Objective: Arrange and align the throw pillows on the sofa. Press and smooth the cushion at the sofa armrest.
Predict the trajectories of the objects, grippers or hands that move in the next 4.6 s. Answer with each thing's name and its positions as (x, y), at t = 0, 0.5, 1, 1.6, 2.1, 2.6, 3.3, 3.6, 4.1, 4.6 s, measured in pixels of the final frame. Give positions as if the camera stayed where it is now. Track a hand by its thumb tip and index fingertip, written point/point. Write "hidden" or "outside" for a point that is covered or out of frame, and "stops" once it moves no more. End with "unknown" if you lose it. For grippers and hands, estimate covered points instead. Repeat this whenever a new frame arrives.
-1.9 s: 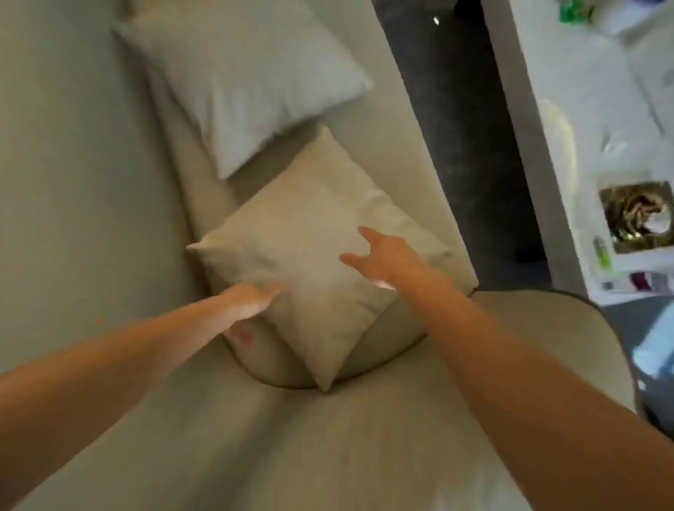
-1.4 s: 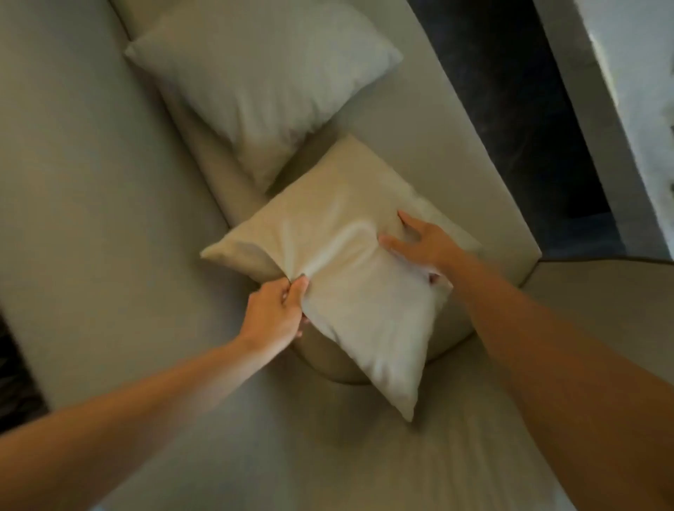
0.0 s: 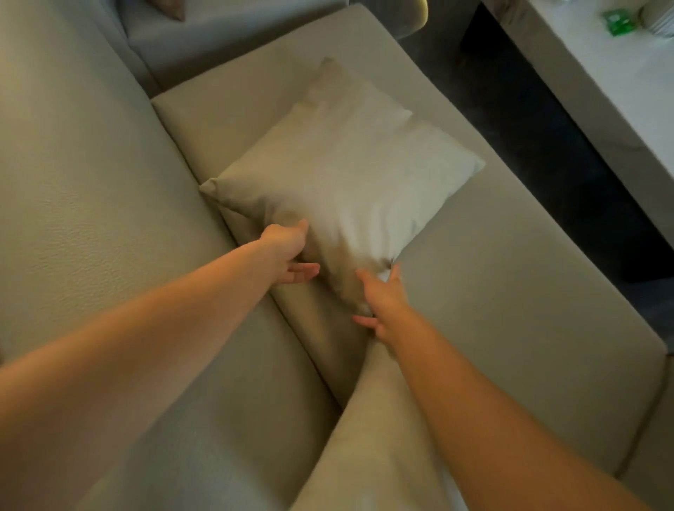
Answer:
cream throw pillow: (342, 179) (321, 175) (259, 183) (260, 247) stops
curved cream and tan sofa section: (474, 306) (474, 306) (474, 306) (474, 306) (474, 306) (498, 351) (488, 381) (459, 374) (454, 430) outside
left hand: (308, 225)/(304, 240) (260, 173)/(262, 194) (175, 160)/(191, 185) unknown
right hand: (357, 269)/(389, 258) (319, 264)/(312, 261) (245, 326)/(233, 331) unknown

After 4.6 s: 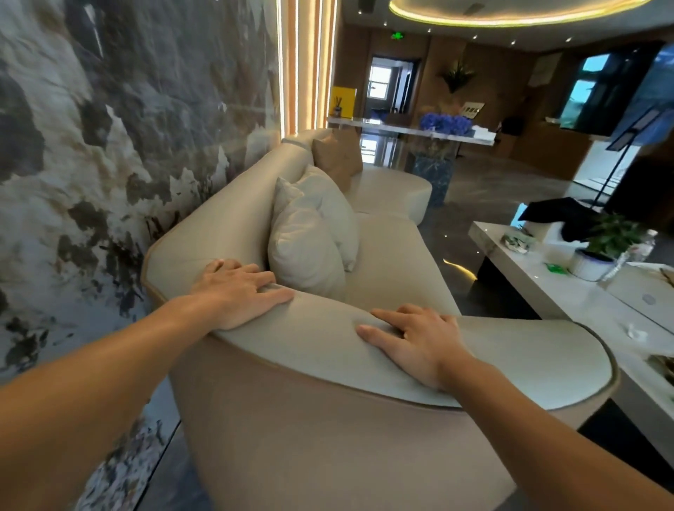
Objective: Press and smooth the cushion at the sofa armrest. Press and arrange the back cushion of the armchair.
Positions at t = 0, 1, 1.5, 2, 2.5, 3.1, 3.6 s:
curved cream and tan sofa section: (363, 306) (342, 228) (305, 215) (290, 212) (274, 207) hidden hidden
left hand: (290, 290)/(278, 294) (270, 272)/(265, 270) (242, 262)/(241, 265) (235, 271)/(233, 277) (243, 252)/(238, 261) (127, 284)/(127, 287) unknown
right hand: (365, 321)/(364, 308) (334, 296)/(340, 281) (298, 285)/(318, 279) (294, 298)/(314, 293) (295, 279)/(316, 275) (276, 366)/(314, 363) unknown

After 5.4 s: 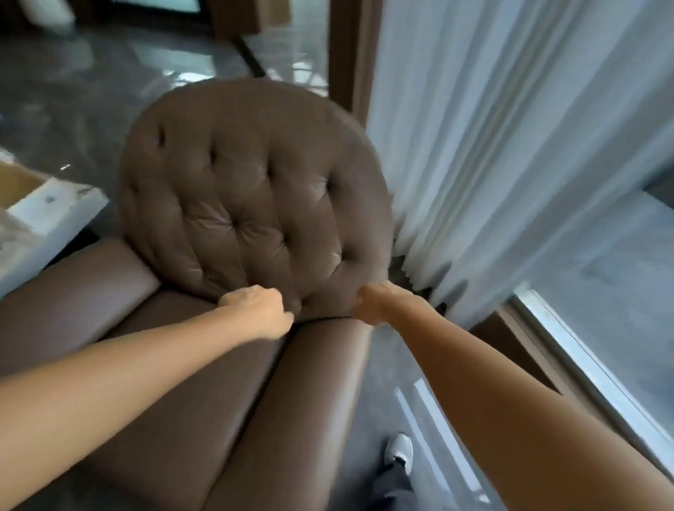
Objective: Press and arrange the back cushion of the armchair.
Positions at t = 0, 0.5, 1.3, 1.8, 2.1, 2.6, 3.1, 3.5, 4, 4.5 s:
brown tufted leather armchair: (226, 295) (226, 295) (308, 166) (323, 174) (343, 187) (381, 201) (398, 228) (403, 258) (423, 282) (411, 325)
left hand: (289, 310)/(269, 307) (342, 241)/(314, 252) (360, 143)/(315, 134) (369, 162)/(328, 146) (391, 184)/(349, 165) (418, 251)/(387, 221) (434, 324)/(410, 303) (410, 358)/(386, 362) (464, 311)/(401, 327) (451, 366)/(386, 368)
right hand: (360, 312)/(363, 310) (367, 198)/(362, 197) (335, 132)/(311, 110) (350, 142)/(327, 122) (377, 158)/(350, 140) (445, 191)/(411, 190) (494, 269)/(442, 274) (438, 259)/(406, 252) (447, 278)/(387, 252) (434, 322)/(376, 285)

